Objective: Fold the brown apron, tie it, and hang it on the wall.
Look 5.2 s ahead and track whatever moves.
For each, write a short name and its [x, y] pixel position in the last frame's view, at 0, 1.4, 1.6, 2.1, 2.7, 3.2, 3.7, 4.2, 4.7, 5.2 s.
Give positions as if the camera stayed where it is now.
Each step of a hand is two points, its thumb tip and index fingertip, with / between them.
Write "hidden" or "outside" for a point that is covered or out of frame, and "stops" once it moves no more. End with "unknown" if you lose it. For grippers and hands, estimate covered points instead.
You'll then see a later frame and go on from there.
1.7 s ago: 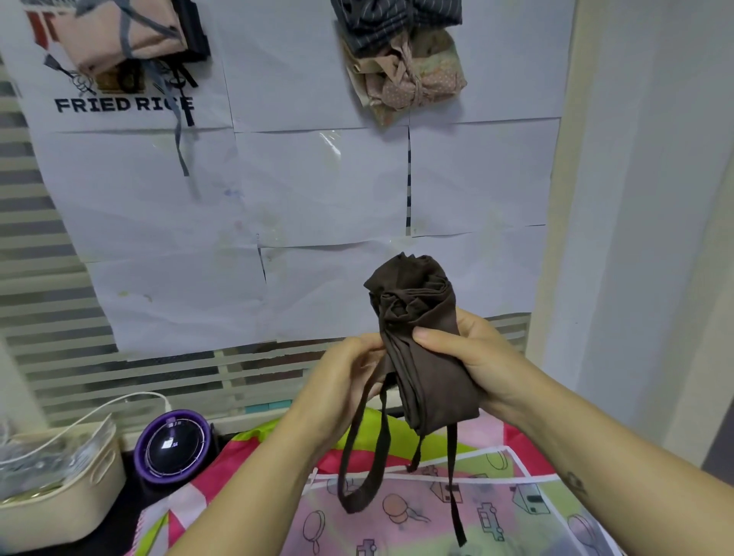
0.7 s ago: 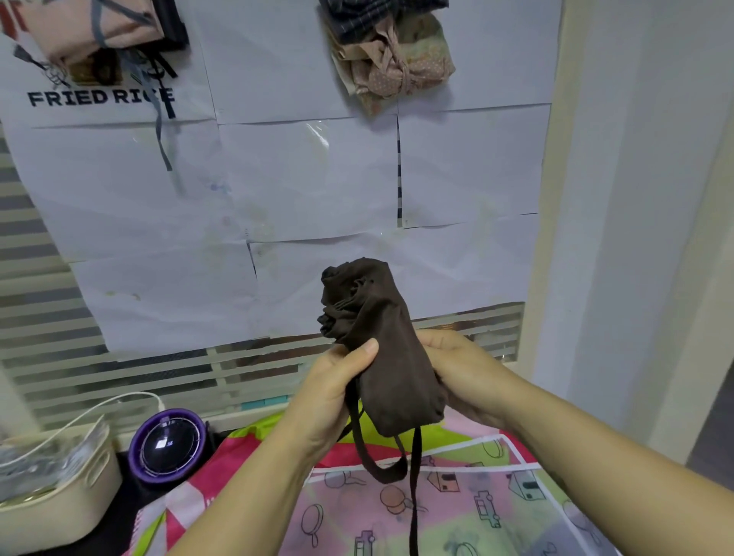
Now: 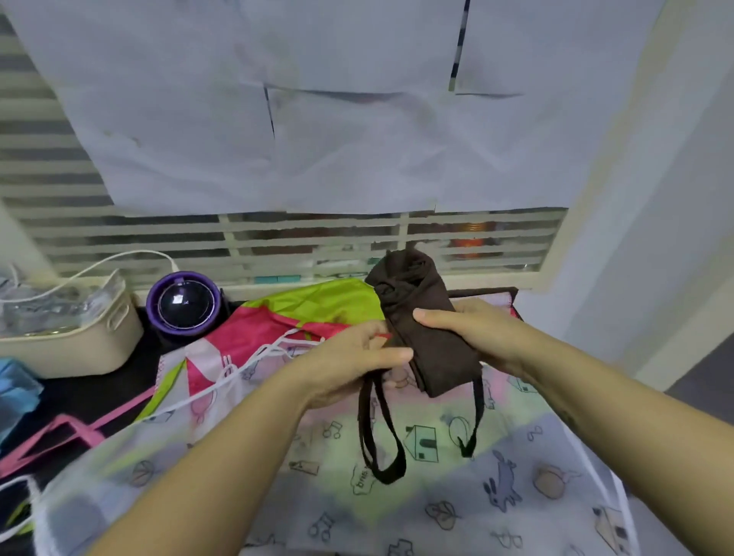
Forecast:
brown apron: [424, 323] [384, 374] [360, 409] [370, 434] [372, 431] [376, 438] [376, 433] [373, 433] stops
left hand: [409, 354]/[416, 341] [317, 355]/[293, 379] [315, 362]/[310, 393] [379, 415]/[388, 391] [383, 395]/[399, 405] [388, 400]/[382, 409] [376, 448]/[380, 434] [366, 424]/[362, 434] [362, 423]/[359, 432] [300, 395]/[302, 395]
right hand: [410, 314]/[408, 329] [367, 372]/[371, 390] [349, 406]/[359, 433] [374, 435]/[378, 432] [395, 358]/[385, 354] [385, 420]/[384, 419] [389, 428]/[381, 422] [381, 426]/[381, 422] stops

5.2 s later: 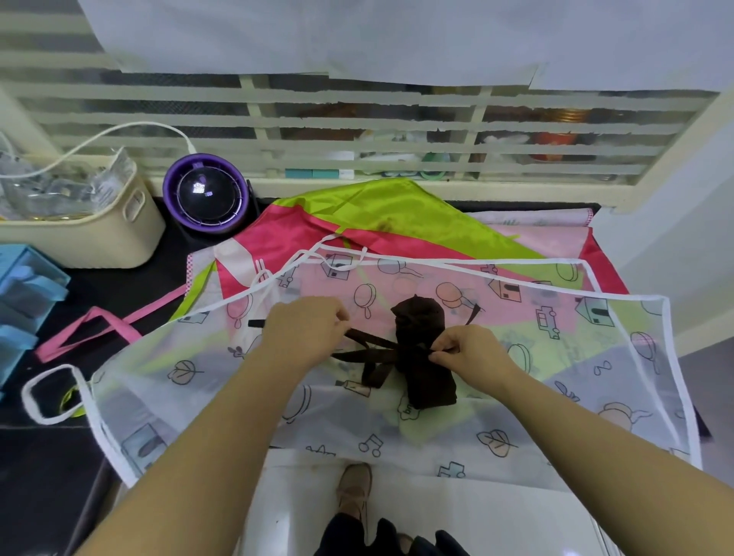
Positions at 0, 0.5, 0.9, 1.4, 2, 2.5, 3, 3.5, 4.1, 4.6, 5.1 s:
brown apron: [422, 353] [426, 351] [435, 346] [445, 348] [457, 355] [459, 362] [456, 359] [457, 356] [452, 356] stops
left hand: [347, 311]/[347, 311] [408, 350]/[399, 352] [397, 336]/[390, 345] [433, 312]/[437, 335] [457, 338]/[474, 332] [482, 347]/[474, 347] [476, 334]/[481, 341] [468, 326]/[484, 343] [446, 324]/[464, 344] [453, 363]/[458, 329] [452, 348]/[460, 331]
right hand: [430, 353]/[430, 350] [468, 348]/[468, 351] [491, 349]/[486, 355] [465, 334]/[477, 351] [470, 360]/[470, 373] [459, 319]/[450, 338] [484, 346]/[485, 344] [503, 340]/[497, 340] [463, 385]/[454, 376] [461, 341]/[458, 347] [466, 347]/[460, 349]

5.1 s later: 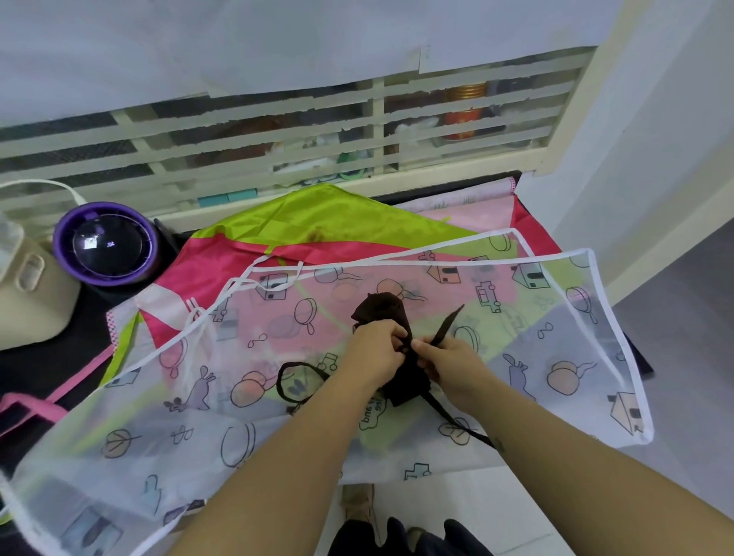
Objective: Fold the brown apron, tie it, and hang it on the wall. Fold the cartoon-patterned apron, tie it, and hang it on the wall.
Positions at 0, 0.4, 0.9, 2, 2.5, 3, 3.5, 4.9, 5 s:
brown apron: [397, 353] [392, 349] [391, 350] [353, 354] hidden hidden hidden hidden hidden
left hand: [398, 348]/[404, 328] [382, 338]/[391, 338] [349, 352]/[356, 347] [346, 206]/[365, 197] unknown
right hand: [412, 344]/[405, 348] [419, 339]/[418, 345] [441, 331]/[438, 335] [359, 283]/[390, 286] unknown

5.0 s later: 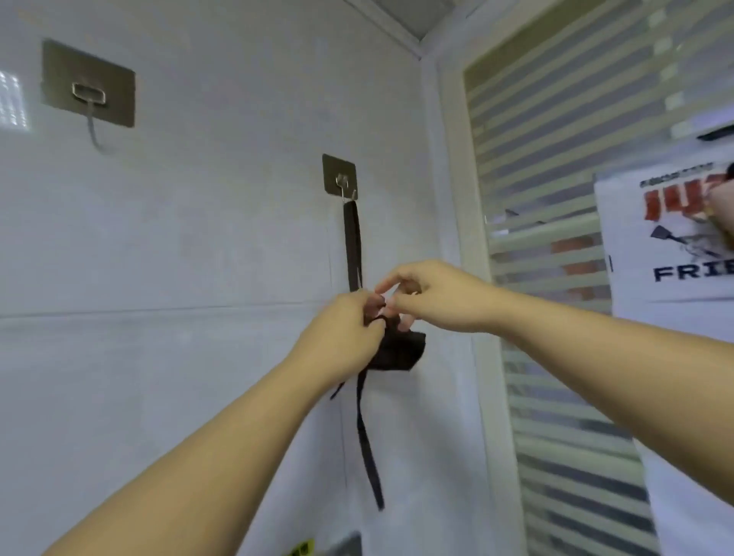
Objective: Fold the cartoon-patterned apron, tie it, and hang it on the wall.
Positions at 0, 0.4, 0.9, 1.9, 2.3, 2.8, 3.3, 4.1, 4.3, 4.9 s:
brown apron: [384, 347] [412, 392] [412, 392] [412, 392] [412, 392] [412, 392] hidden hidden hidden hidden
left hand: [380, 317]/[388, 295] outside unknown
right hand: [389, 300]/[374, 295] outside unknown

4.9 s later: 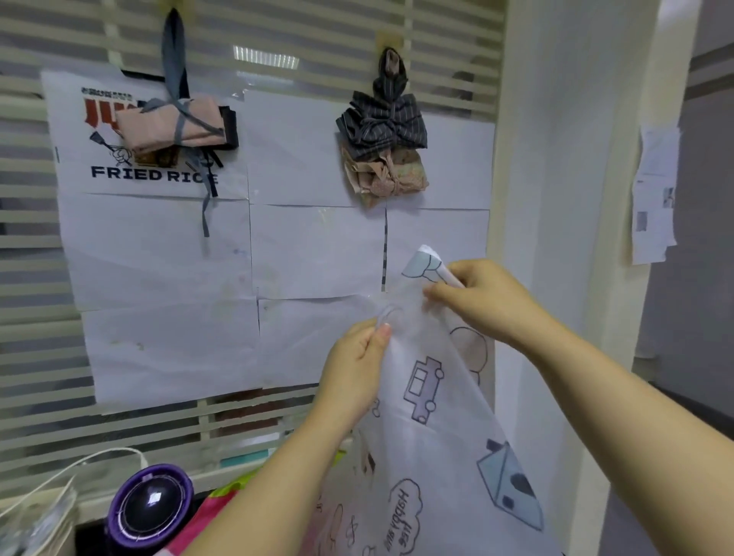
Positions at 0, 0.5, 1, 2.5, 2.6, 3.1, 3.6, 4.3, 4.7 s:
translucent cartoon-patterned apron: [436, 441] [394, 398] [393, 481] [406, 458] [389, 482] [413, 543] [398, 553] [383, 490] [387, 490]
left hand: [388, 322]/[399, 349] [394, 248]/[410, 265] [364, 435]/[373, 442] [299, 346]/[299, 363] [309, 360]/[314, 373] [284, 470]/[276, 500] [268, 500]/[282, 500] [171, 413]/[202, 362] [168, 420]/[183, 393]
right hand: [424, 287]/[447, 306] [413, 259]/[387, 243] [393, 274]/[409, 295] [443, 294]/[443, 297] [428, 338]/[415, 318] [420, 374]/[417, 378] [427, 372]/[426, 377] [464, 345]/[482, 357] [459, 342]/[476, 353]

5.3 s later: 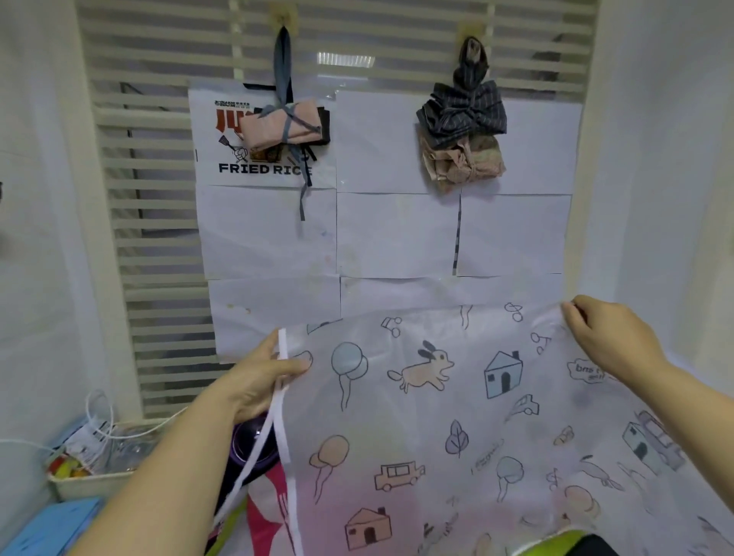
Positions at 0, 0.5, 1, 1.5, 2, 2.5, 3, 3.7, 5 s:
translucent cartoon-patterned apron: [470, 430] [429, 441] [419, 445] [409, 424] [418, 377] [451, 428] [459, 523] [481, 497] [468, 517]
left hand: [313, 362]/[303, 331] [262, 314]/[272, 292] [313, 323]/[343, 313] [305, 334]/[301, 322] [296, 290]/[298, 287] [323, 513]/[328, 466] outside [365, 528]/[353, 520] outside
right hand: [570, 302]/[584, 330] [484, 316]/[508, 338] [494, 367]/[513, 358] [574, 327]/[563, 333] [549, 295]/[530, 287] [606, 462]/[580, 449] outside/[590, 547] [543, 542]/[536, 523] outside

